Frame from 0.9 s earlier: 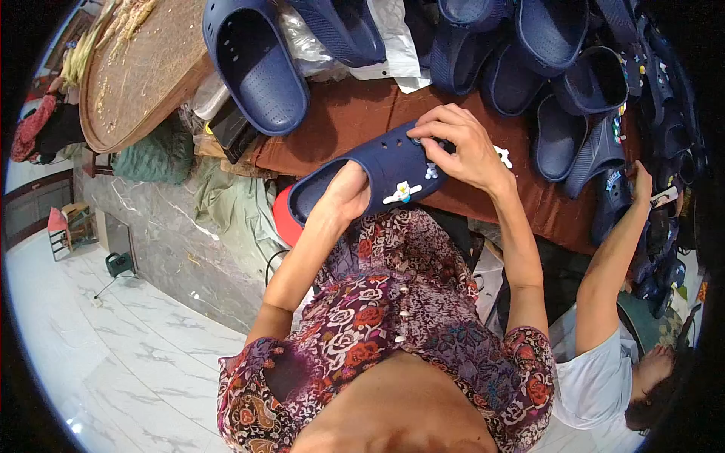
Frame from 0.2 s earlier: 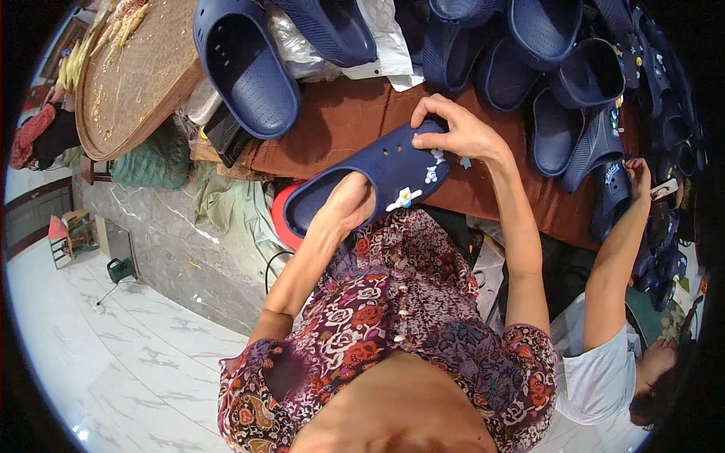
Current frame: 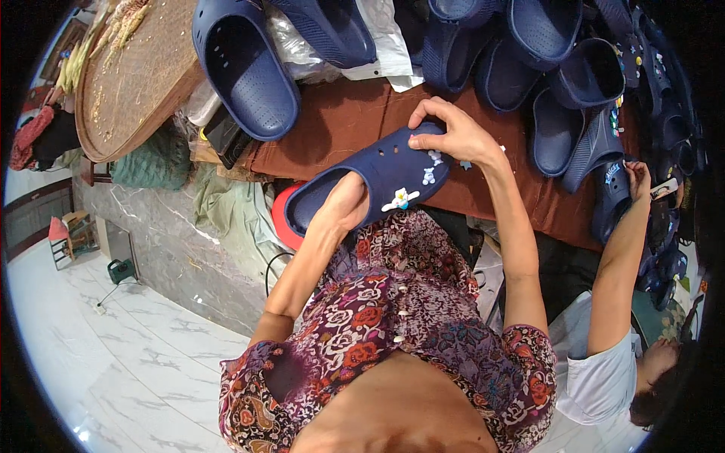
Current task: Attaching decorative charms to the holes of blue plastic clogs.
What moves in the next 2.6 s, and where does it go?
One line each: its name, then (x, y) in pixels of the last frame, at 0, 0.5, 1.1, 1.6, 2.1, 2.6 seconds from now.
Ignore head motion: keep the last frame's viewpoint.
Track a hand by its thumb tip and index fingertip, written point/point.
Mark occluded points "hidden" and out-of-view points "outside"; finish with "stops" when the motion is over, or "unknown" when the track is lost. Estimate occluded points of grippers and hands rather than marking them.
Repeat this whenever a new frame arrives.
left hand: (377, 156)/(399, 155) (376, 160)/(394, 156) (363, 184)/(384, 165) (353, 165)/(379, 158) (351, 158)/(382, 155) (357, 157)/(382, 152)
right hand: (414, 146)/(416, 128) (423, 128)/(422, 125) (464, 119)/(465, 112) (405, 153)/(409, 137) (476, 138)/(480, 130) (473, 137)/(477, 131)

